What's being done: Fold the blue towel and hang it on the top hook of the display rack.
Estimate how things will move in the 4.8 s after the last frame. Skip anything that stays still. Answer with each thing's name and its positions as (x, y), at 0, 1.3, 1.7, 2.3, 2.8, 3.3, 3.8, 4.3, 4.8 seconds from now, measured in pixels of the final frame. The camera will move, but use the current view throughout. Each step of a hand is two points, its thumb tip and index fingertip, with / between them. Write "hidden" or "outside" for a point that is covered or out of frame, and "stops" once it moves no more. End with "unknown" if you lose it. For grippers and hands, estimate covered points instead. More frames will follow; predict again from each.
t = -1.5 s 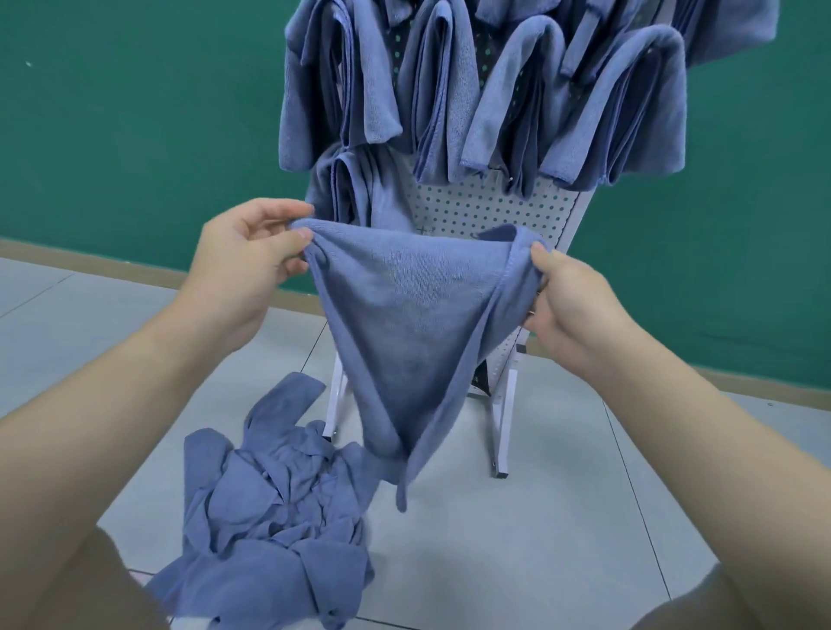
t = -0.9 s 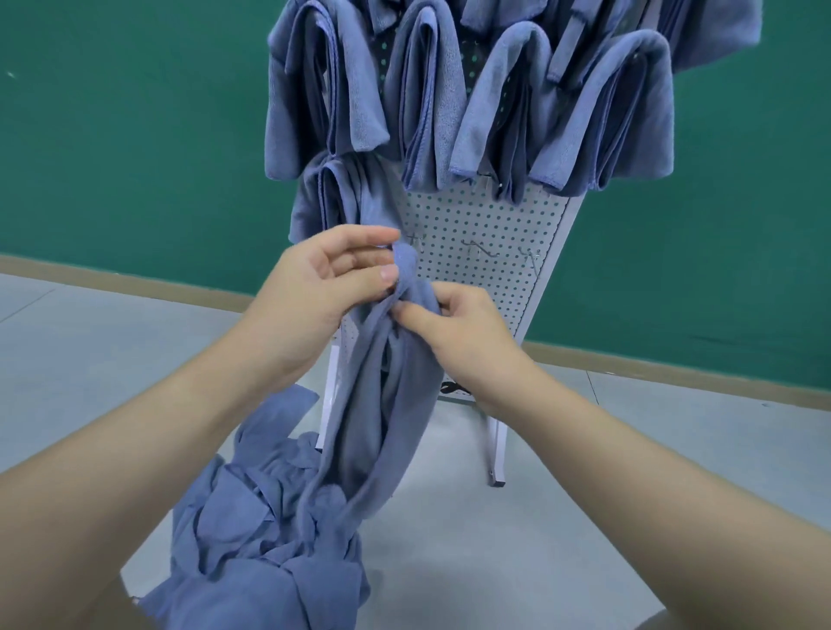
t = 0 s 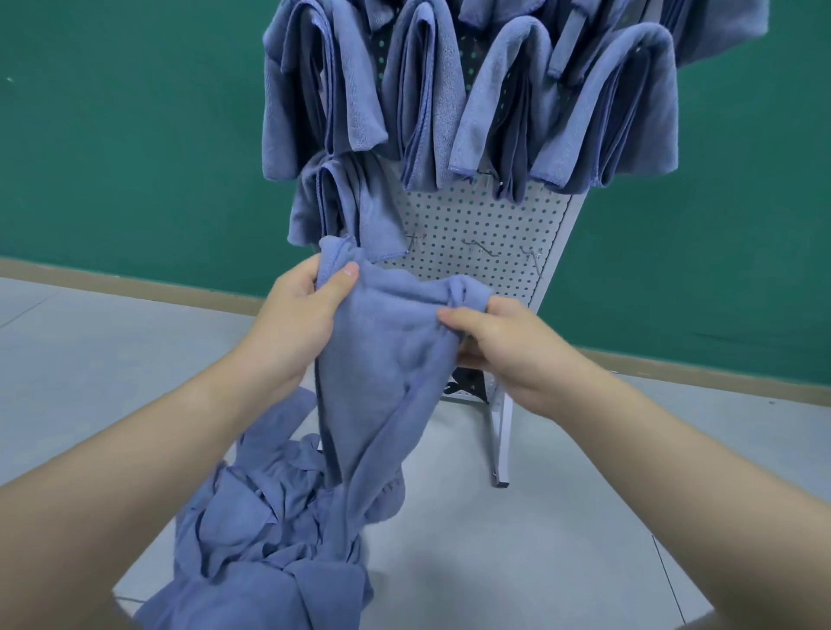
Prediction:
blue towel: (383, 364) (395, 367) (401, 351) (410, 329) (403, 412) (397, 434) (430, 364) (456, 399) (463, 371)
left hand: (352, 263)/(370, 271) (308, 285)/(317, 275) (296, 258)/(303, 274) (294, 257)/(304, 251) (318, 339)/(305, 343) (413, 330)/(420, 342) (396, 322)/(416, 309) (408, 344)/(403, 350) (413, 314)/(354, 336)
right hand: (441, 318)/(437, 329) (517, 284)/(510, 316) (518, 287)/(509, 290) (548, 254)/(537, 267) (492, 361)/(500, 365) (411, 340)/(415, 361) (444, 286)/(441, 312) (484, 279)/(491, 312) (509, 257)/(514, 289)

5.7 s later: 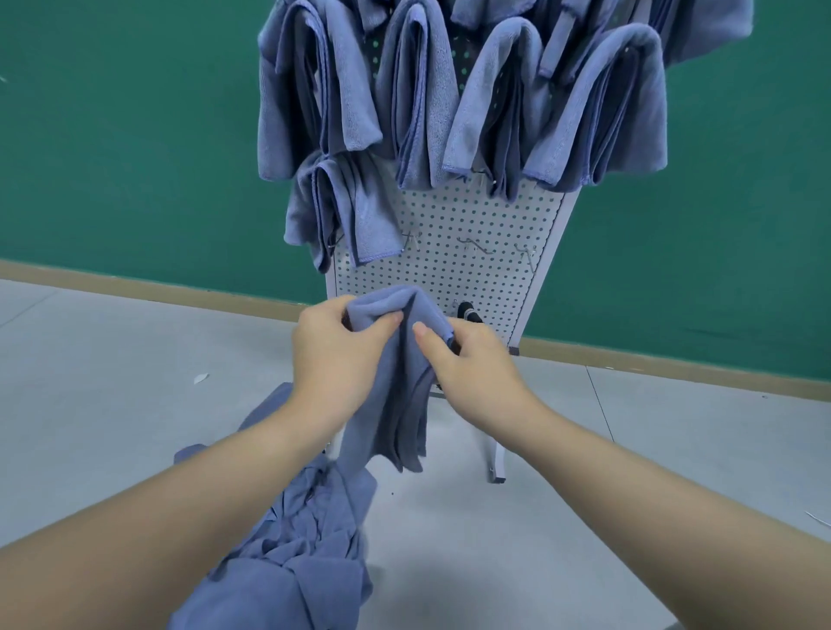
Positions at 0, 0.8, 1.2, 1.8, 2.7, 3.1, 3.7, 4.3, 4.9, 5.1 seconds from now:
blue towel: (393, 377) (421, 308) (468, 320) (436, 362) (346, 316) (409, 204) (418, 144) (404, 177) (410, 203) (410, 203)
left hand: (397, 309)/(386, 323) (442, 332)/(435, 317) (455, 389)/(445, 377) (428, 377)/(442, 372) (360, 280)/(401, 282) (414, 254)/(404, 182) (392, 147)/(415, 132) (394, 188)/(403, 200) (257, 414)/(267, 411) (229, 514)/(250, 495)
right hand: (419, 326)/(439, 365) (469, 239)/(447, 242) (568, 221)/(546, 210) (559, 301)/(545, 310) (398, 318)/(380, 233) (439, 200)/(428, 161) (444, 170)/(435, 155) (419, 187)/(422, 149) (352, 321)/(342, 275) (335, 449)/(329, 414)

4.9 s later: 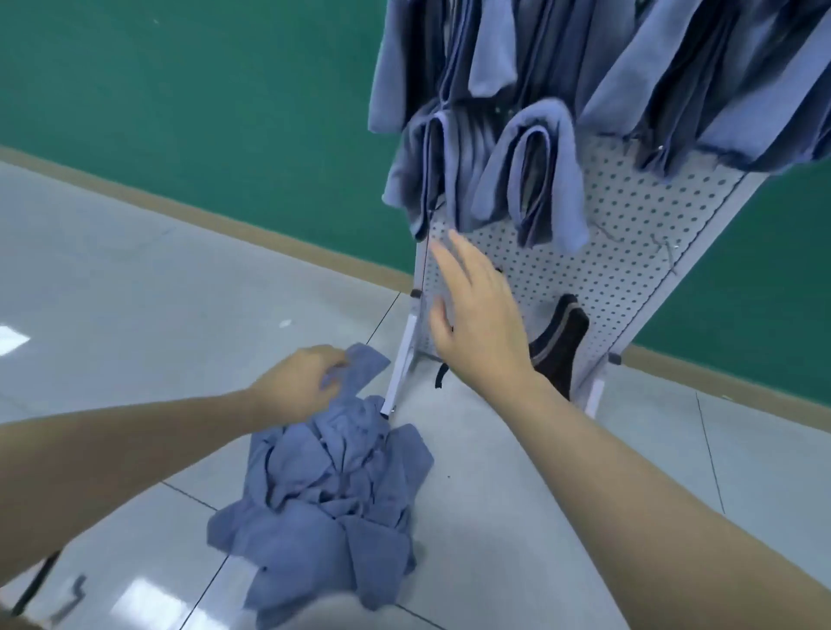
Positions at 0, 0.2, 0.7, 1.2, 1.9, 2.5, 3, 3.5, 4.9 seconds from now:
blue towel: hidden (319, 546) (347, 535) (462, 362) (534, 388) (542, 354) (492, 389) (519, 369) (542, 408)
left hand: (331, 377)/(341, 375) (294, 464)/(314, 450) (365, 513)/(361, 498) (442, 421)/(441, 392) (445, 271)/(432, 306) (436, 251)/(417, 286) (484, 265)/(504, 286) (479, 320)/(525, 276) (421, 326)/(410, 330)
right hand: (443, 300)/(440, 248) (401, 429)/(400, 390) (401, 489)/(396, 498) (540, 263)/(532, 278) (787, 265)/(754, 286) (712, 287)/(710, 313) (560, 295)/(546, 318) (560, 284)/(523, 295) (673, 316)/(643, 340)

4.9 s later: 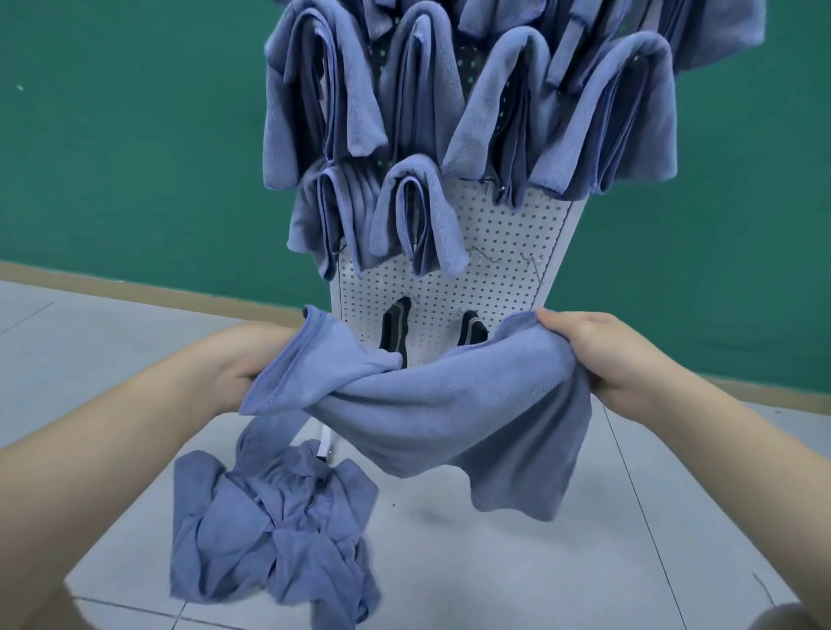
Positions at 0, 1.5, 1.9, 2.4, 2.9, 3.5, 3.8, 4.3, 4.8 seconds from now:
blue towel: (441, 403) (433, 402) (428, 419) (371, 370) (388, 347) (398, 425) (401, 403) (407, 446) (391, 430)
left hand: (335, 354)/(323, 358) (356, 348)/(370, 369) (342, 324)/(352, 324) (256, 243)/(249, 298) (269, 253)/(283, 259) (313, 350)/(299, 355) (342, 324)/(327, 333) (414, 332)/(426, 332) (393, 345)/(427, 328)
right hand: (533, 312)/(517, 335) (572, 316)/(556, 338) (547, 323)/(542, 334) (518, 321)/(517, 325) (533, 277)/(524, 287) (505, 380)/(516, 386) (488, 355)/(486, 365) (426, 327)/(420, 345) (402, 314)/(419, 353)

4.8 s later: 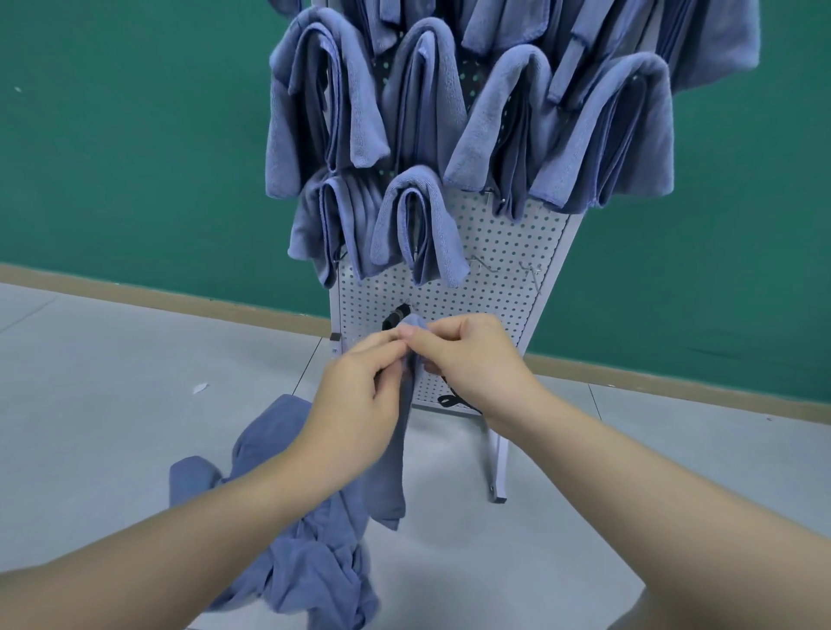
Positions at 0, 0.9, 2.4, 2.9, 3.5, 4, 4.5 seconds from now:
blue towel: (392, 442) (374, 440) (390, 418) (398, 371) (428, 372) (433, 365) (467, 332)
left hand: (395, 356)/(428, 340) (406, 382)/(374, 377) (396, 336)/(391, 325) (390, 327)/(371, 343) (407, 354)/(437, 327) (454, 330)/(419, 290) (467, 410)/(461, 402)
right hand: (404, 325)/(420, 364) (412, 340)/(405, 355) (413, 339)/(426, 374) (423, 322)/(425, 363) (424, 316)/(425, 338) (443, 274)/(428, 264) (520, 200)/(499, 197)

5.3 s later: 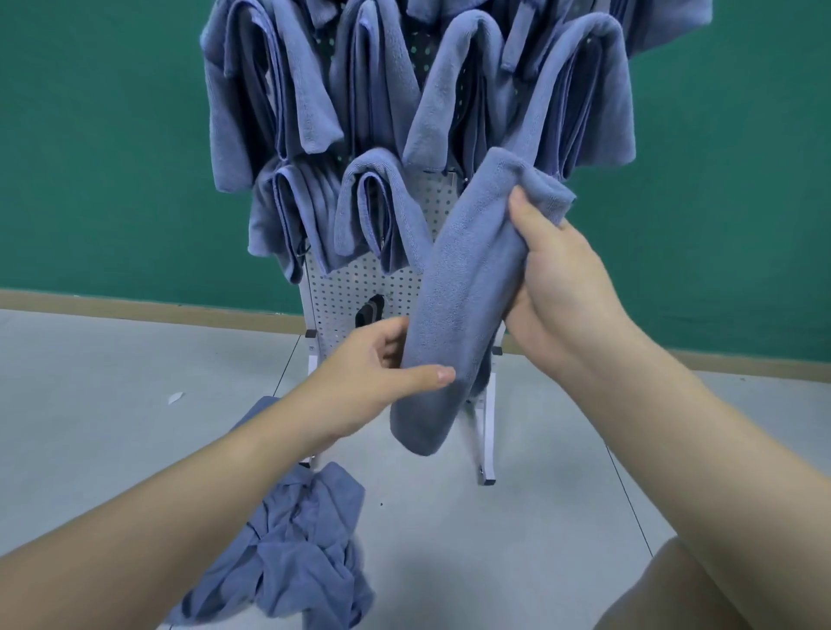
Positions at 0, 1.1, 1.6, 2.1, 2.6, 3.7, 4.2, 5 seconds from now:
blue towel: (467, 292) (400, 345) (461, 262) (462, 199) (448, 177) (462, 239) stops
left hand: (454, 381)/(444, 340) (435, 286)/(441, 285) (472, 276)/(449, 227) (442, 216)/(451, 170) (422, 172)/(436, 183) (379, 300)/(388, 305) (241, 389)/(259, 370) (243, 391)/(254, 395)
right hand: (509, 193)/(485, 195) (447, 309)/(429, 240) (497, 236)/(471, 207) (482, 189)/(474, 142) (478, 179)/(453, 144) (438, 228)/(454, 174) (300, 354)/(299, 310) (315, 535)/(312, 536)

